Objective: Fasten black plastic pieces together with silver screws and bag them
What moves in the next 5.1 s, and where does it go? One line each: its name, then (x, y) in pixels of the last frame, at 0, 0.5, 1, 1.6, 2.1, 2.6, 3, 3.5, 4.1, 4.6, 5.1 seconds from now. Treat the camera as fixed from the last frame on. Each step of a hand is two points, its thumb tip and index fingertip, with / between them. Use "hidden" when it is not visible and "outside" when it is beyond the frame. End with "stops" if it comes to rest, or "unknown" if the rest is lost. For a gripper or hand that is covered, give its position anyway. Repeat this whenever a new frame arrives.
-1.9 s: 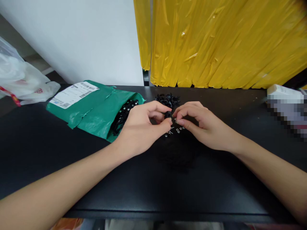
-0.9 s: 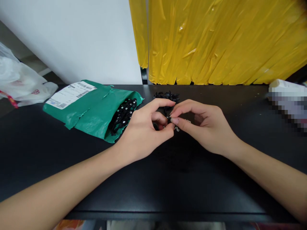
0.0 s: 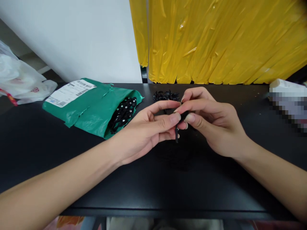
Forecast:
black plastic piece with stem: (181, 118) (180, 132) (163, 102) (164, 106) (165, 106) (164, 106) (164, 107) (165, 107) (165, 107) (165, 107) (168, 113)
small silver screw: hidden hidden hidden hidden hidden hidden hidden hidden hidden (172, 125) (177, 110)
left hand: (186, 116)/(183, 106) (182, 137)/(190, 138) (168, 107)/(165, 106) (171, 110)/(167, 107) (169, 110)/(166, 107) (165, 110)/(165, 108) (166, 111)/(165, 109) (167, 111)/(166, 110) (167, 110)/(167, 109) (167, 110)/(166, 109) (176, 121)/(170, 116)
right hand: (183, 118)/(173, 115) (187, 129)/(180, 133) (170, 125)/(171, 122) (167, 132)/(166, 133) (170, 125)/(164, 125) (171, 125)/(168, 128) (172, 122)/(170, 126) (171, 124)/(170, 127) (177, 124)/(170, 126) (174, 123)/(172, 126) (178, 112)/(177, 113)

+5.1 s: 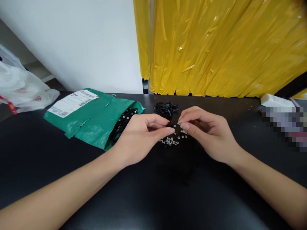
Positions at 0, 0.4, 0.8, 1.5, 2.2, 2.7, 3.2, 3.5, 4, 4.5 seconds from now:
black plastic piece with stem: (170, 126) (172, 130) (174, 133) (176, 139) (176, 144) (177, 148) (177, 146) (181, 150) stops
small silver screw: (179, 124) (175, 131) (176, 132) hidden hidden hidden hidden hidden hidden (185, 148)
left hand: (178, 134)/(172, 128) (178, 140)/(175, 134) (178, 144)/(177, 140) (180, 155)/(181, 146) (177, 159)/(181, 152) (176, 165)/(179, 157) (178, 165)/(183, 156) (179, 164)/(181, 156) stops
right hand: (180, 125)/(179, 126) (177, 131)/(177, 133) (178, 135)/(177, 140) (182, 143)/(177, 145) (182, 152)/(180, 149) (181, 157)/(180, 154) (183, 152)/(178, 155) (183, 156)/(175, 153) (182, 157)/(180, 155) (181, 160)/(180, 154)

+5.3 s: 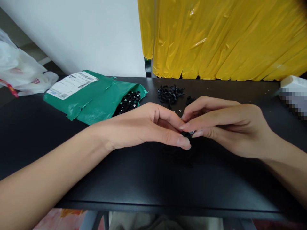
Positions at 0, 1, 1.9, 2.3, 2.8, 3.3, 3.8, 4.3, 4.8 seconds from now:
black plastic piece with stem: (189, 135) (194, 116) (197, 119) (198, 117) (202, 118) (201, 118) (199, 118) (197, 116) (197, 115)
small silver screw: (192, 132) hidden hidden (193, 113) (196, 113) (196, 113) hidden hidden hidden
left hand: (193, 146)/(194, 143) (194, 133)/(190, 118) (201, 126)/(195, 118) (203, 129)/(193, 115) (208, 127)/(198, 115) (215, 125)/(201, 119) (208, 123)/(197, 123) (212, 121)/(196, 120) (214, 119)/(199, 117)
right hand: (193, 135)/(181, 134) (194, 116)/(188, 109) (199, 123)/(199, 111) (200, 122)/(203, 113) (203, 121)/(209, 115) (203, 119)/(208, 114) (201, 117)/(204, 110) (201, 117)/(205, 110) (198, 114)/(201, 108)

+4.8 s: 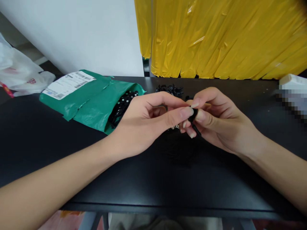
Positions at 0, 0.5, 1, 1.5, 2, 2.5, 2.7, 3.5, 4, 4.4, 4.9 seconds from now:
left hand: (210, 119)/(195, 117) (219, 129)/(194, 120) (215, 113)/(190, 126) (216, 125)/(198, 110) (207, 120)/(196, 115) (210, 116)/(195, 120) (210, 116)/(194, 121) (209, 126)/(196, 113) (197, 117)/(197, 120) (201, 119)/(191, 123) (198, 116)/(191, 127)
right hand: (194, 115)/(197, 108) (193, 119)/(197, 112) (196, 114)/(204, 106) (196, 115)/(205, 110) (196, 112)/(206, 108) (193, 114)/(196, 109) (193, 113)/(201, 108) (196, 116)/(200, 108) (195, 114)/(198, 105) (196, 115)/(196, 108) (193, 118)/(195, 110)

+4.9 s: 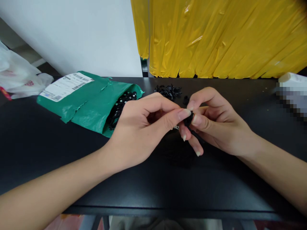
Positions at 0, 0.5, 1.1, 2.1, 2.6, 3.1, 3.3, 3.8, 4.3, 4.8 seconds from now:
black plastic piece with stem: (189, 119) (190, 119) (189, 116) (190, 119) (189, 115) (187, 119) (188, 119) (190, 115) (189, 113) (188, 117)
left hand: (196, 117)/(189, 128) (203, 127)/(195, 120) (199, 113)/(189, 121) (207, 127)/(193, 117) (196, 115)/(193, 119) (195, 121)/(191, 126) (195, 126)/(190, 128) (203, 123)/(191, 114) (199, 112)/(192, 123) (194, 122)/(193, 116)
right hand: (191, 119)/(193, 112) (192, 119)/(195, 113) (191, 116)/(192, 110) (193, 118)/(194, 112) (192, 113)/(191, 108) (189, 118)/(189, 112) (192, 117)/(191, 113) (192, 115)/(192, 109) (192, 111)/(189, 105) (191, 115)/(191, 109)

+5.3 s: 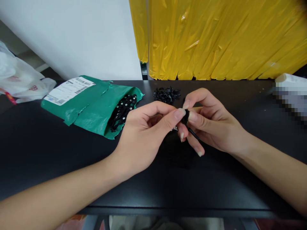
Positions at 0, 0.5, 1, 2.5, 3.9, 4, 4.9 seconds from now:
left hand: (196, 116)/(187, 125) (190, 114)/(188, 115) (190, 116)/(180, 133) (192, 116)/(188, 121) (188, 109)/(182, 123) (189, 108)/(183, 122) (188, 109)/(189, 112)

